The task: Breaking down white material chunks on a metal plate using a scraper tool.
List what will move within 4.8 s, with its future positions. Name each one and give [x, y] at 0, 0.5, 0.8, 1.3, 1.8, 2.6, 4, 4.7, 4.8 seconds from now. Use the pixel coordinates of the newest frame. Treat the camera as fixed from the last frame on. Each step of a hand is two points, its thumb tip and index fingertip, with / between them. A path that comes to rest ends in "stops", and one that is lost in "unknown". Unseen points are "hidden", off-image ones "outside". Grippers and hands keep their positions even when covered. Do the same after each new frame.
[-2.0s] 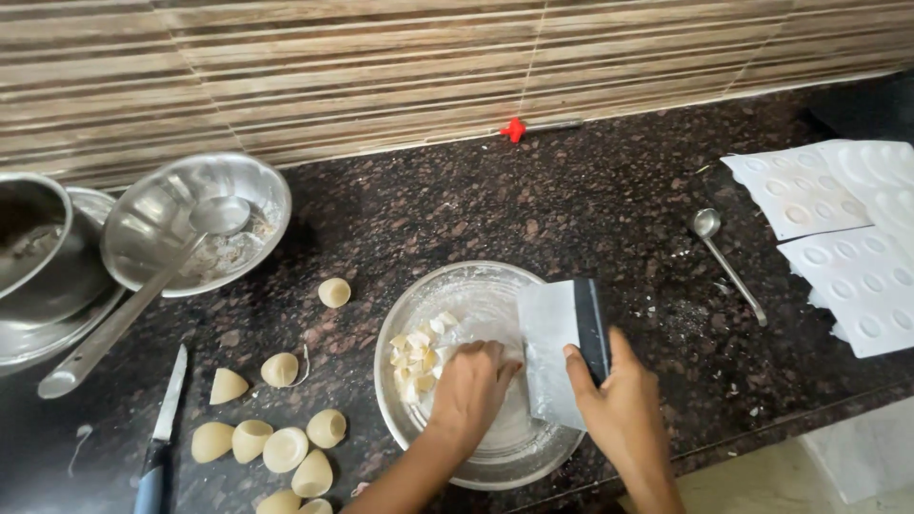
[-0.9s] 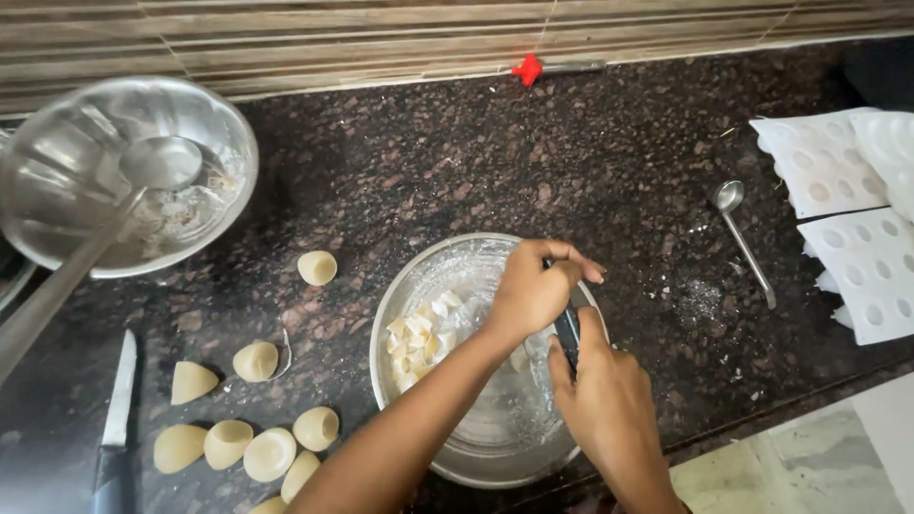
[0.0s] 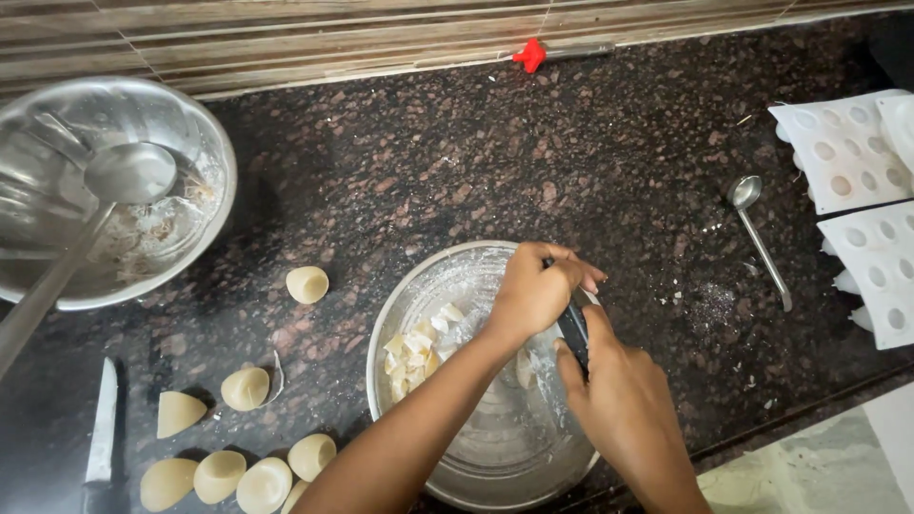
metal scraper with dark handle: [564, 347] [564, 342] [566, 344] [568, 339] [724, 378] [618, 368] [543, 298] [666, 363] [686, 366]
pale wax chunk: [524, 370] [524, 370] [524, 370] [524, 370] [529, 357] [535, 345] [484, 361] stops
left hand: [570, 272]/[586, 288] [572, 273]/[582, 283] [572, 272]/[580, 283] [576, 281]/[581, 294] [551, 354]/[540, 313] [525, 343]/[516, 331] [541, 228]/[563, 236] [570, 358]/[579, 318] [573, 343]/[584, 317]
right hand: [561, 348]/[586, 306] [561, 348]/[585, 300] [562, 350]/[587, 303] [561, 355]/[584, 339] [727, 389]/[736, 385] [634, 368]/[646, 354] [538, 306]/[560, 273] [677, 365]/[680, 354] [698, 367]/[701, 354]

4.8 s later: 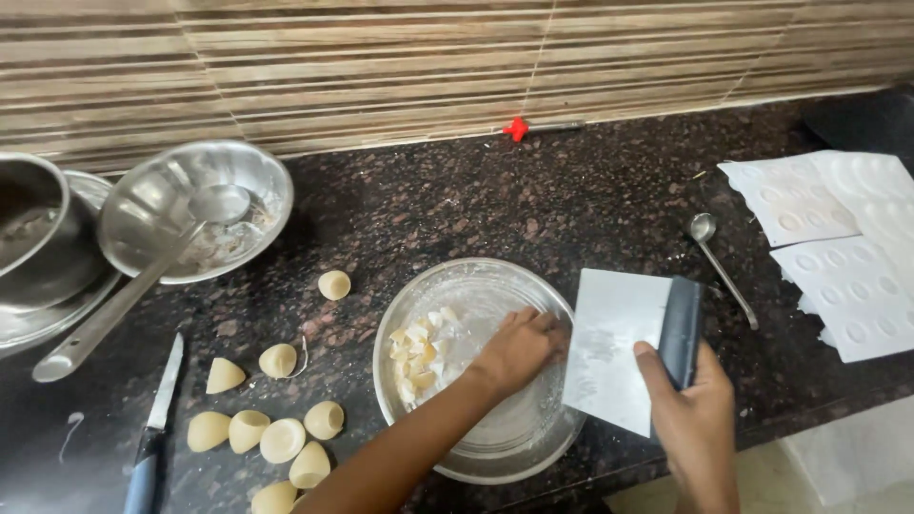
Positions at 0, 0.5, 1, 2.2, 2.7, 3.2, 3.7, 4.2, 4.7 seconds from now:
metal scraper with dark handle: [633, 350] [628, 355] [620, 360] [538, 329] [537, 322] [533, 317] [553, 314] [542, 343] [525, 336]
pale wax chunk: [475, 372] [475, 372] [513, 358] [498, 354] [501, 348] [504, 341] [504, 341] [497, 354] [496, 345]
left hand: [552, 352]/[562, 331] [469, 335]/[474, 319] [510, 365]/[515, 359] [506, 365]/[504, 348] [545, 264]/[499, 235] [531, 261]/[553, 275] [518, 312]/[491, 271] [493, 368]/[493, 351] [494, 356]/[495, 337]
right hand: [640, 348]/[645, 340] [635, 356]/[640, 353] [627, 359]/[636, 348] [545, 331]/[562, 318] [534, 325]/[553, 301] [530, 322]/[551, 299] [560, 317]/[575, 310] [546, 348]/[565, 349] [531, 341]/[559, 313]

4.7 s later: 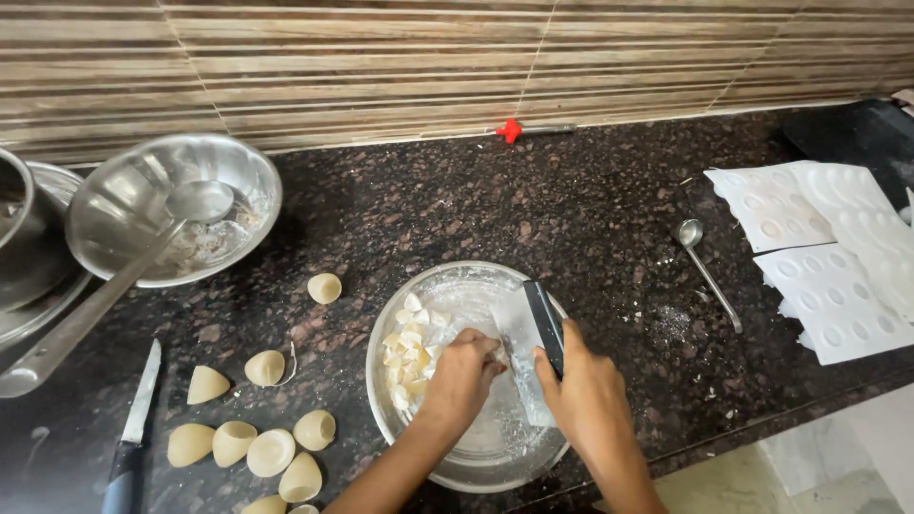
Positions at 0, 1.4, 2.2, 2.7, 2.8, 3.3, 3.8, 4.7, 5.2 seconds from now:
metal scraper with dark handle: [530, 347] [529, 333] [535, 329] [557, 337] [566, 338] [530, 354] [525, 347] [527, 338] [542, 334]
left hand: [497, 367]/[497, 347] [520, 279]/[542, 295] [523, 281]/[536, 297] [507, 302]/[494, 278] [488, 352]/[490, 319] [496, 373]/[485, 358] [497, 374]/[487, 360] [520, 287]/[538, 302] [506, 272]/[494, 254]
right hand: [537, 352]/[563, 323] [527, 337]/[545, 310] [533, 342]/[548, 305] [566, 338]/[582, 319] [580, 343]/[587, 332] [536, 357]/[562, 333] [533, 349]/[557, 320] [524, 345]/[536, 323] [544, 339]/[560, 331]

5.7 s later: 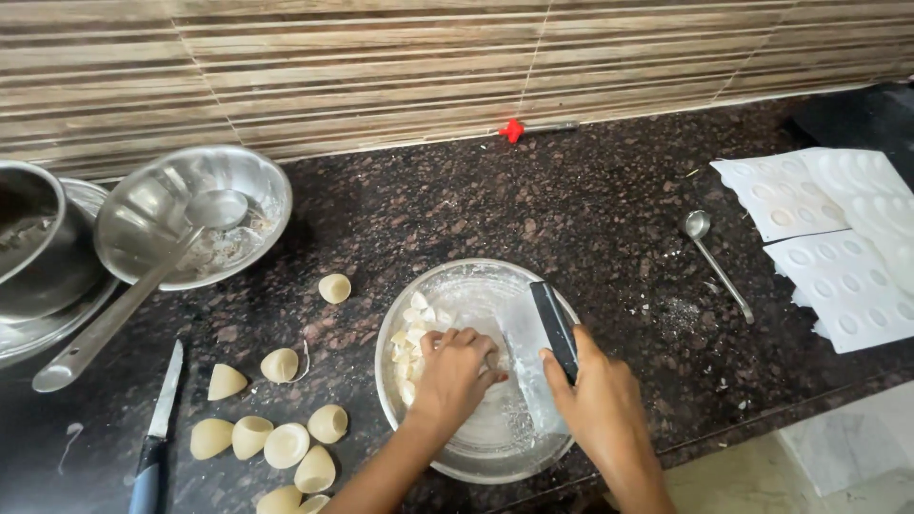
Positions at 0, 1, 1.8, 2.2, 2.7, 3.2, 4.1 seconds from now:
metal scraper with dark handle: [540, 351] [533, 346] [540, 357] [533, 342] [553, 332] [652, 381] [486, 338]
left hand: [503, 379]/[494, 362] [534, 284]/[554, 305] [535, 301]/[556, 321] [527, 287]/[548, 308] [521, 268]/[518, 257] [494, 364]/[509, 336] [379, 381]/[367, 333]
right hand: [545, 354]/[565, 350] [528, 350]/[553, 324] [535, 371]/[556, 343] [529, 352]/[549, 324] [557, 335]/[573, 330] [657, 379]/[665, 398] [504, 339]/[518, 322]

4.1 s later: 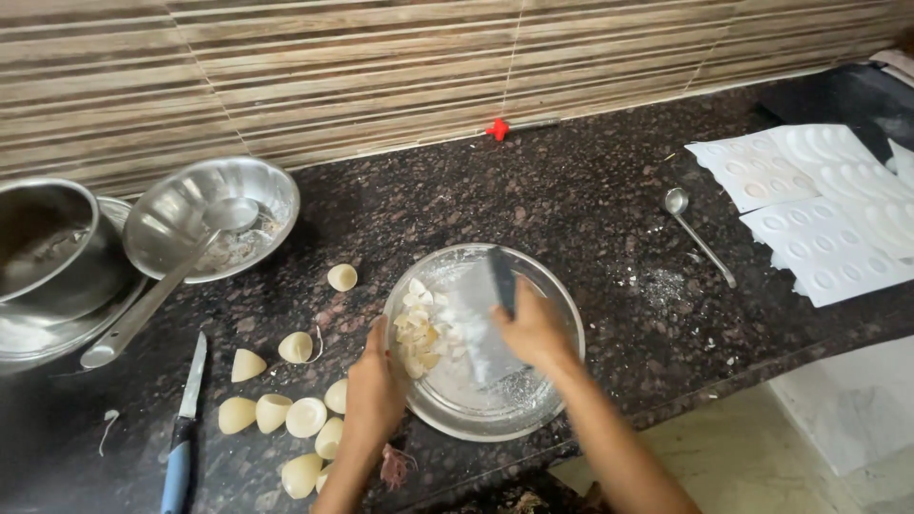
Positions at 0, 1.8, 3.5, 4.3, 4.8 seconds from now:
metal scraper with dark handle: [488, 313] outside hidden hidden [602, 420]
left hand: [393, 357]/[379, 315] outside [598, 393]/[603, 386] [570, 412]/[566, 405] [355, 403]/[352, 386]
right hand: [504, 311]/[517, 297] outside unknown

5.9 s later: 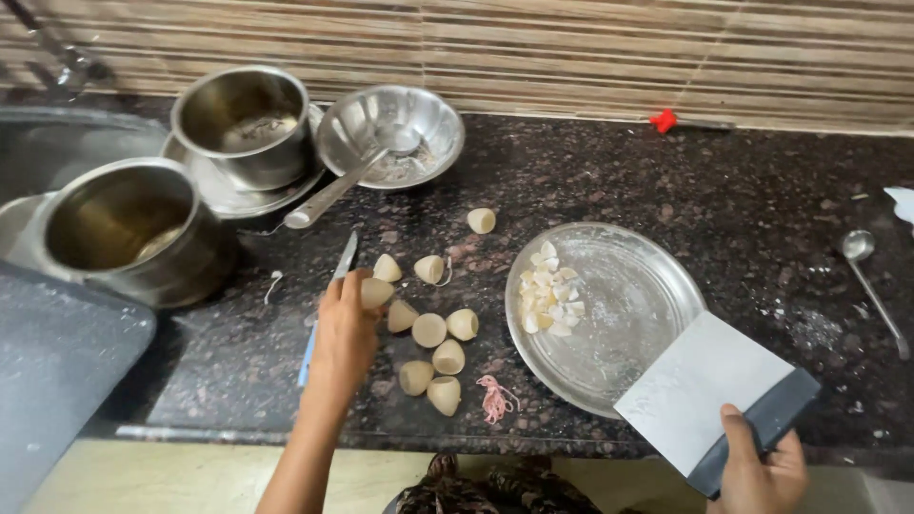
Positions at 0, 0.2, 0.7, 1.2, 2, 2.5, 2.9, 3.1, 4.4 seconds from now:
metal scraper with dark handle: [717, 401] [745, 392] [776, 342] [754, 341] [663, 295] [679, 318] [684, 326] [686, 325] [662, 326]
cream wax cone: [376, 293] [526, 336] [528, 323] [586, 306] [626, 346] stops
left hand: [382, 317]/[379, 277] [538, 352]/[521, 312] [543, 338]/[535, 301] [606, 314]/[611, 287] [603, 310]/[605, 280] [641, 327]/[648, 313] [656, 309]/[652, 315] [655, 310]/[650, 315] [633, 329]/[638, 326]
right hand: [727, 409]/[741, 399] [760, 402]/[775, 393] [802, 348]/[804, 341] [780, 341]/[777, 335] [679, 309]/[687, 290] [668, 329]/[683, 322] [666, 333]/[686, 330] [669, 334]/[683, 326] [679, 338]/[687, 335]

